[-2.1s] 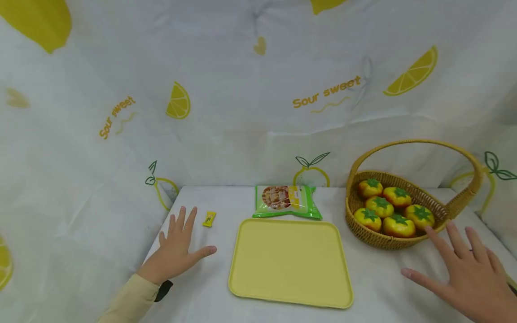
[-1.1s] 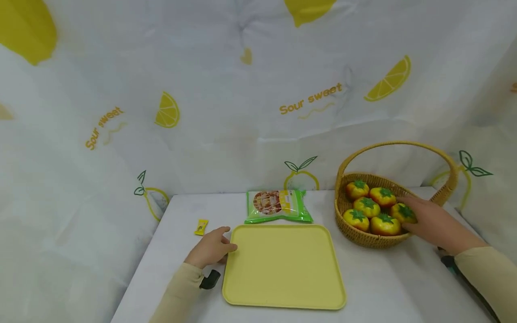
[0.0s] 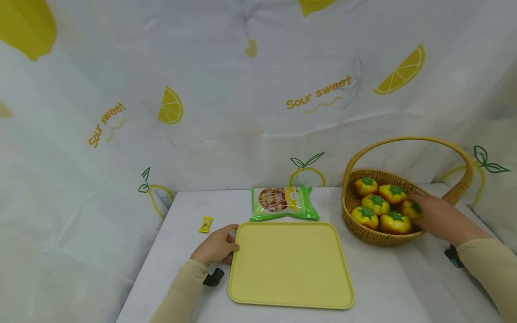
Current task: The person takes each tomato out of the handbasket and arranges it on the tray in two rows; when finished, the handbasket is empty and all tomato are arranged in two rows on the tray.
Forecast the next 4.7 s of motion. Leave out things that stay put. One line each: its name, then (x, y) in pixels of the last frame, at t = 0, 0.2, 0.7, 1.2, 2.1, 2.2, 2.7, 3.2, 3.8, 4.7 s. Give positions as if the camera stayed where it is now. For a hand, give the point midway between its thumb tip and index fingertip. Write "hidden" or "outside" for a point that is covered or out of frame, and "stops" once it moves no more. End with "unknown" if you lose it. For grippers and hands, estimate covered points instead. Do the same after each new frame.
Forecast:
yellow-red tomato: (411, 209) (414, 206) (389, 201) (317, 217) (261, 237) (260, 237) (258, 238) (257, 238) (252, 241) (252, 241)
right hand: (420, 210) (421, 206) (391, 201) (317, 218) (260, 236) (259, 237) (258, 237) (257, 236) (264, 231) (400, 216)

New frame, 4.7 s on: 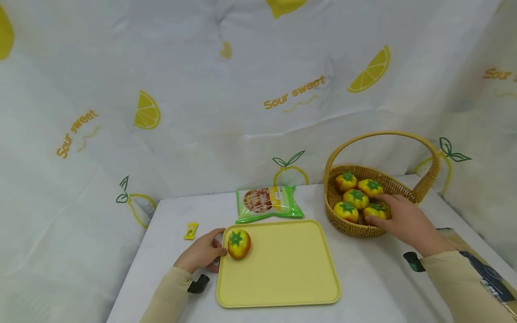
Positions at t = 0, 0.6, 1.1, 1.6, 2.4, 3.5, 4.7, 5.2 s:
yellow-red tomato: (376, 214) (375, 212) (379, 208) (364, 199) (290, 218) (267, 239) stops
right hand: (379, 208) (379, 210) (383, 207) (365, 198) (292, 218) (268, 240) (273, 232) (341, 204)

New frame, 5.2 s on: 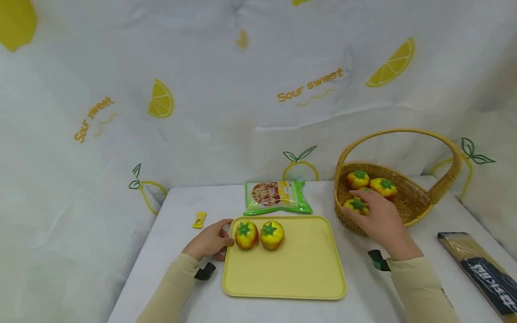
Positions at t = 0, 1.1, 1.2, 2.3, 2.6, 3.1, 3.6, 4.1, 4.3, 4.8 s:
yellow-red tomato: (355, 208) (356, 209) (357, 209) (341, 203) (324, 212) (308, 226) (303, 231) stops
right hand: (351, 203) (363, 209) (363, 209) (348, 203) (331, 212) (313, 225) (309, 230) stops

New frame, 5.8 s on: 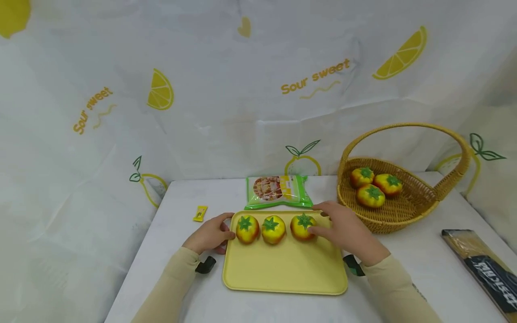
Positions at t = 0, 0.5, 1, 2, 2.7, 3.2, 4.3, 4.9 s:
yellow-red tomato: (371, 196) (371, 196) (371, 196) (369, 196) (355, 197) (300, 223) (246, 262) (247, 263)
right hand: (316, 221) (357, 196) (380, 195) (378, 196) (361, 196) (306, 223) (249, 264) (249, 265)

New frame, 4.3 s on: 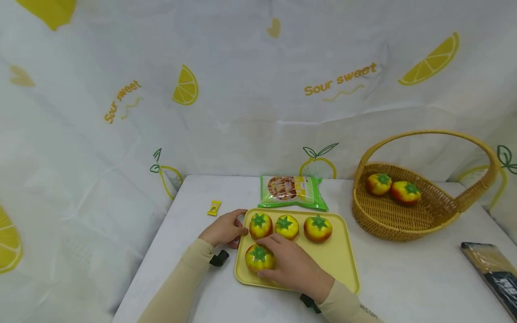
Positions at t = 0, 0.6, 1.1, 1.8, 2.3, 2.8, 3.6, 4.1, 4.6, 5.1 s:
yellow-red tomato: (406, 192) (406, 192) (406, 192) (406, 192) (406, 192) (406, 191) (409, 195) (394, 201) (342, 220) (311, 239)
right hand: (263, 260) (262, 261) (264, 259) (339, 225) (421, 193) (415, 191) (417, 197) (397, 203) (346, 222) (314, 243)

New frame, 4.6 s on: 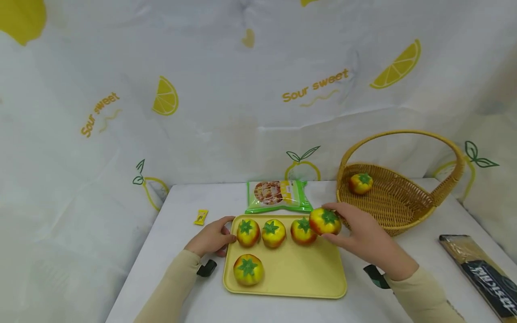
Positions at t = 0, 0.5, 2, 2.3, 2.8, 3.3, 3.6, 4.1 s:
yellow-red tomato: (326, 222) (297, 242) (283, 263) stops
right hand: (330, 223) (300, 246) (286, 267) (285, 268) (285, 267) (285, 266) (286, 265) (294, 254)

